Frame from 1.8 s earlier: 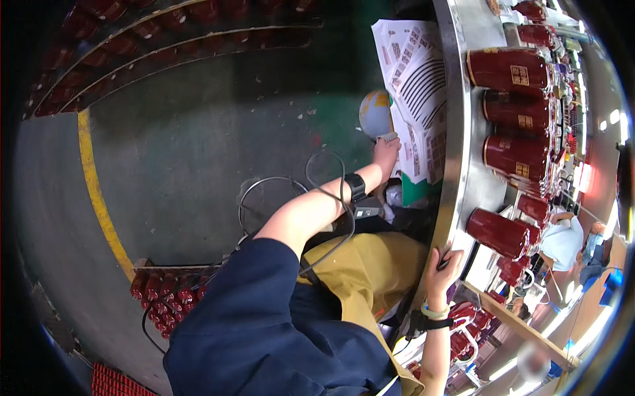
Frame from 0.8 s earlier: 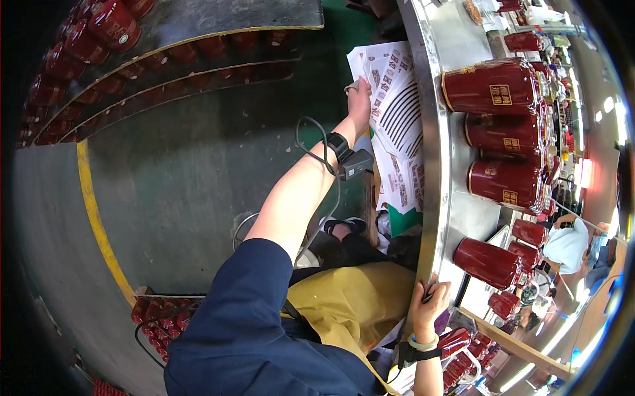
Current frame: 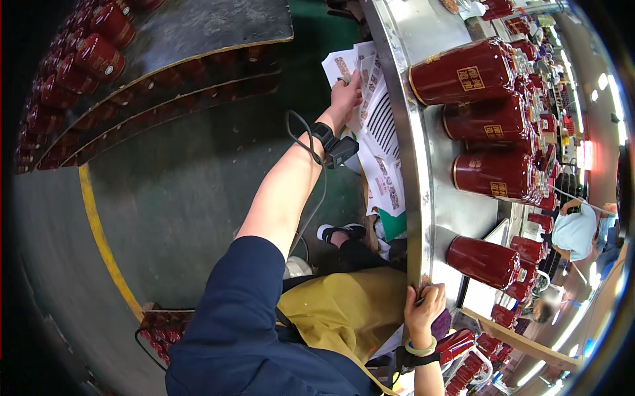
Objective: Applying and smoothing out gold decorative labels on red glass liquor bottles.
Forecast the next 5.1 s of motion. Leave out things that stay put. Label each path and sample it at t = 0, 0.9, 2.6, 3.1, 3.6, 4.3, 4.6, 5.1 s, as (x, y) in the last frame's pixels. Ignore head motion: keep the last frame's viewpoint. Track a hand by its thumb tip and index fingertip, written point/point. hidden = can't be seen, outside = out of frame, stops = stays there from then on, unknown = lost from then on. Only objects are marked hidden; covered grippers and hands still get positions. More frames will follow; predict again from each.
white sheet of gold decals: (340, 69) (340, 69) (356, 91) (348, 94) (348, 102) (317, 152) (280, 174) (326, 232)
decal sheet with dark curved stripes: (383, 129) (379, 130) (386, 143) (384, 139) (380, 140) hidden hidden hidden
small dark squeegee: (420, 300) (415, 298) (417, 295) (415, 294) (381, 233) (358, 227) (350, 225) (376, 286)
left hand: (357, 69)/(359, 83) (363, 87)/(365, 93) (377, 102)/(371, 108) (372, 106)/(366, 111) (372, 127)/(358, 120) (311, 166)/(303, 148) (234, 182)/(235, 159) (152, 291)/(201, 264)
right hand: (408, 288)/(422, 292) (406, 286)/(420, 293) (406, 284)/(420, 291) (405, 283)/(419, 291) (372, 222)/(376, 218) (363, 179)/(370, 178) (338, 216)/(341, 222) (359, 299)/(354, 254)

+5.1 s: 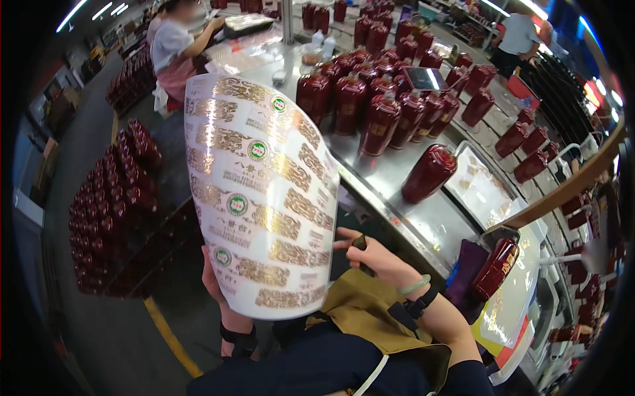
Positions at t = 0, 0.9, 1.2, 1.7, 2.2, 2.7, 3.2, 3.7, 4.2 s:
white sheet of gold decals: (263, 193) (563, 350) (565, 353) (590, 309) (556, 310) (545, 307) (544, 306) (541, 300) (532, 306)
small dark squeegee: (360, 245) outside hidden hidden hidden hidden hidden hidden hidden
left hand: (202, 250)/(221, 223) (492, 323)/(513, 306) (498, 359)/(513, 374) (504, 304)/(542, 282) (442, 252)/(462, 233) (428, 250)/(446, 236) (422, 254)/(441, 239) (422, 252)/(440, 238) (418, 248)/(435, 233)
right hand: (343, 253)/(335, 234) (511, 383)/(508, 370) (526, 394)/(527, 377) (565, 344)/(575, 330) (544, 331)/(545, 321) (521, 337)/(520, 335) (520, 335)/(523, 331) (516, 316)/(533, 307) (516, 319)/(517, 326)

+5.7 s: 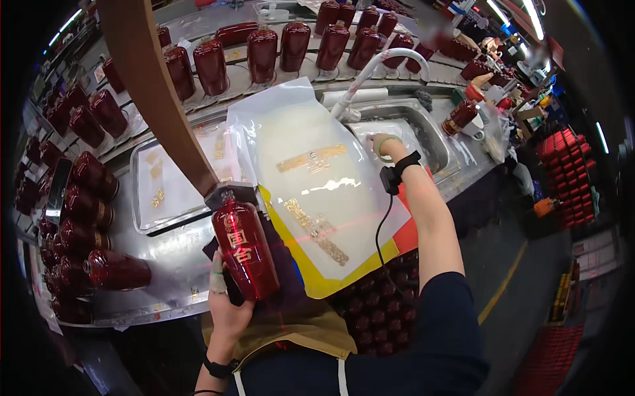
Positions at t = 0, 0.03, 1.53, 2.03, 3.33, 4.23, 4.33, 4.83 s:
white sheet of gold decals: (395, 136) (395, 135) (390, 149) stops
gold label strip with green seal: (312, 158) (312, 158) (348, 129) (322, 184) (261, 246) (278, 258) stops
small dark squeegee: hidden hidden hidden (354, 161) (295, 267) (309, 256) stops
left hand: (255, 291)/(218, 251) (255, 292)/(219, 252) (258, 284)/(221, 244) (270, 280)/(246, 238) (224, 273)/(227, 239) (235, 271)/(224, 241) stops
right hand: (373, 146)/(369, 141) (373, 148)/(368, 142) (364, 125)/(373, 130) (325, 162)/(336, 175) (248, 266)/(275, 266) (283, 257)/(285, 258) (283, 254)/(284, 257) (281, 252)/(285, 256)

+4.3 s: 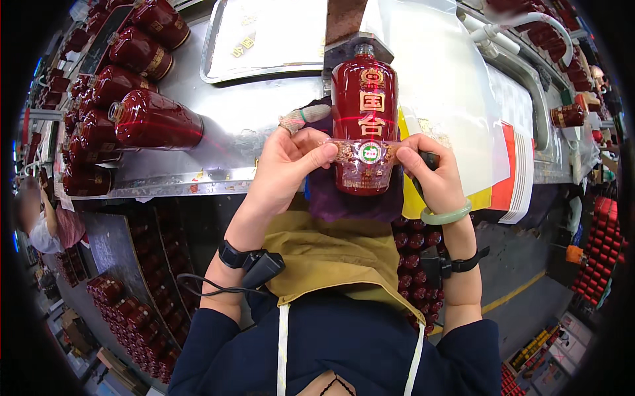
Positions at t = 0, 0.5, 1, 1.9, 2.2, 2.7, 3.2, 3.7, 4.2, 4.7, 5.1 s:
gold label strip with green seal: (369, 154) (369, 153) (369, 154) (369, 154) (370, 155) (370, 154) (370, 153) (371, 153) (392, 141) (358, 150) (361, 154)
small dark squeegee: (426, 166) (425, 164) (425, 164) (426, 163) (426, 162) (424, 159) (410, 165) (412, 177) (420, 168) (428, 158) (413, 162)
left hand: (331, 149)/(324, 112) (333, 148)/(324, 111) (331, 148)/(320, 116) (335, 149)/(318, 125) (337, 149)/(322, 123) (338, 148)/(320, 132) (335, 146)/(317, 132) (313, 135)/(286, 105) (376, 218)/(350, 144) (371, 185)/(346, 119) (353, 185)/(341, 139)
right hand: (397, 152)/(393, 156) (396, 148)/(393, 155) (396, 150)/(392, 155) (393, 150)/(393, 156) (393, 151)/(395, 157) (392, 153)/(397, 149) (419, 154)/(417, 136) (369, 194)/(408, 122) (361, 202)/(409, 113) (391, 153)/(400, 117) (379, 152)/(388, 123)

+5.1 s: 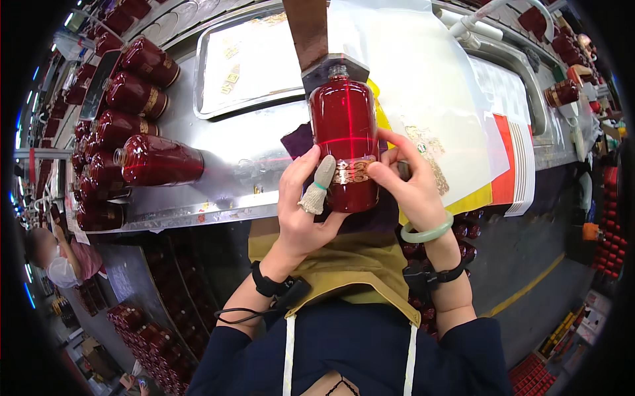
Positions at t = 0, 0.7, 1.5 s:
small dark squeegee: (403, 171) (402, 172) (394, 182)
left hand: (348, 201)/(328, 160) (346, 203)/(327, 164) (371, 211)/(374, 166)
right hand: (367, 167)/(374, 136) (366, 171)/(371, 139) (407, 151)/(390, 132)

